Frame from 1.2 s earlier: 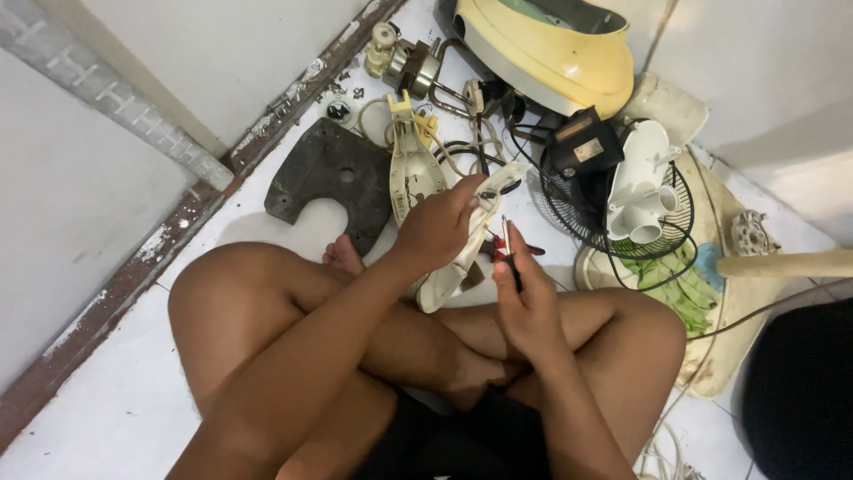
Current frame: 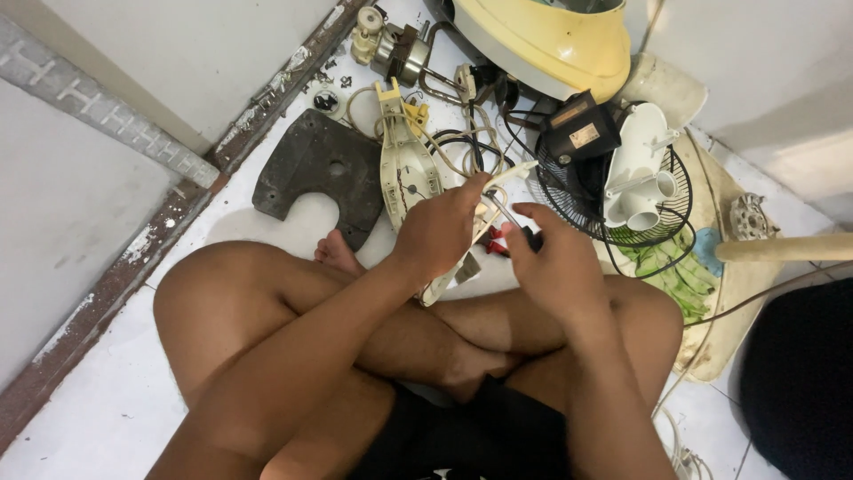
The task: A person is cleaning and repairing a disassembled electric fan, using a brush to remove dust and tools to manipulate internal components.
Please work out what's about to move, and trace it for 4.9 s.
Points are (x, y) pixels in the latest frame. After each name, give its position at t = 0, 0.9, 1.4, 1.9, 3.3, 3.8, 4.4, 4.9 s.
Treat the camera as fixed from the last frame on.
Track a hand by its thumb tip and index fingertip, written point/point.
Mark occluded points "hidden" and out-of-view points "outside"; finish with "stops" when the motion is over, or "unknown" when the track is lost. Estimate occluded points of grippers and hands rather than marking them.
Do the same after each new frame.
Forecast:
black-handled screwdriver: (522, 229) (514, 227) (514, 224) (511, 222) (515, 222) (529, 210) (478, 219) (476, 219)
cream plastic housing half: (469, 232) (462, 231) (458, 231) (455, 230) (447, 234) (442, 238) (471, 226) (478, 223)
left hand: (467, 203)/(482, 181) (456, 205)/(472, 181) (459, 201)/(469, 177) (462, 196)/(470, 173) (453, 191)/(473, 182) (445, 188)/(461, 176) (445, 197)/(458, 178) (450, 195)/(454, 183)
right hand: (511, 232)/(512, 208) (511, 232)/(509, 214) (518, 227)/(526, 199) (508, 239)/(522, 197) (515, 236)/(521, 198) (537, 224)/(527, 204) (471, 224)/(474, 216) (465, 222)/(468, 212)

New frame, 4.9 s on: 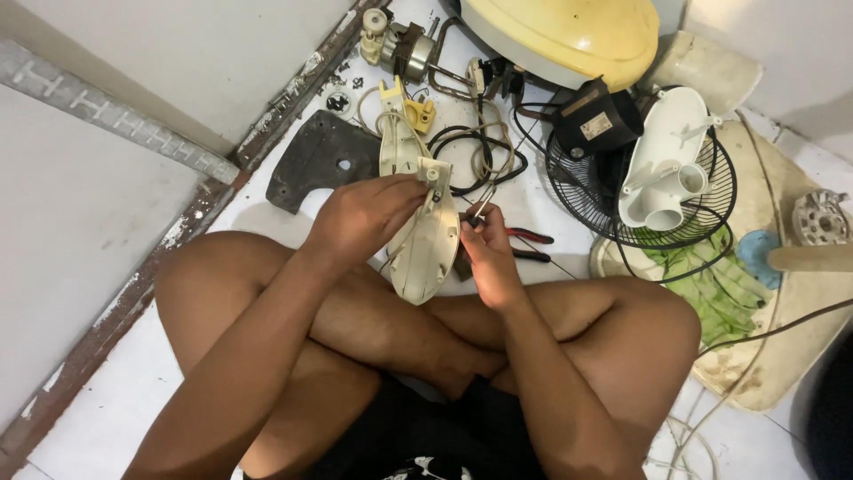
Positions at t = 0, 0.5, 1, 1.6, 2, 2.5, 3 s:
black-handled screwdriver: (475, 220) (474, 220) (475, 218) (484, 220) (506, 223) (497, 240) (501, 244)
cream plastic housing half: (426, 235) (425, 235) (425, 231) (420, 206) (420, 194) stops
small metal fastener: (436, 195) (433, 196) (422, 193) (405, 175) (407, 176) (459, 236) (467, 230)
left hand: (419, 201)/(423, 188) (422, 198)/(422, 191) (416, 193)/(417, 187) (398, 181)/(399, 181) (399, 181)/(400, 179) (460, 246)/(457, 233) (461, 241)/(464, 228)
right hand: (462, 224)/(467, 213) (459, 223)/(464, 213) (463, 221)/(466, 212) (475, 220)/(475, 212) (496, 222)/(499, 214) (473, 233)/(470, 230) (477, 234)/(472, 235)

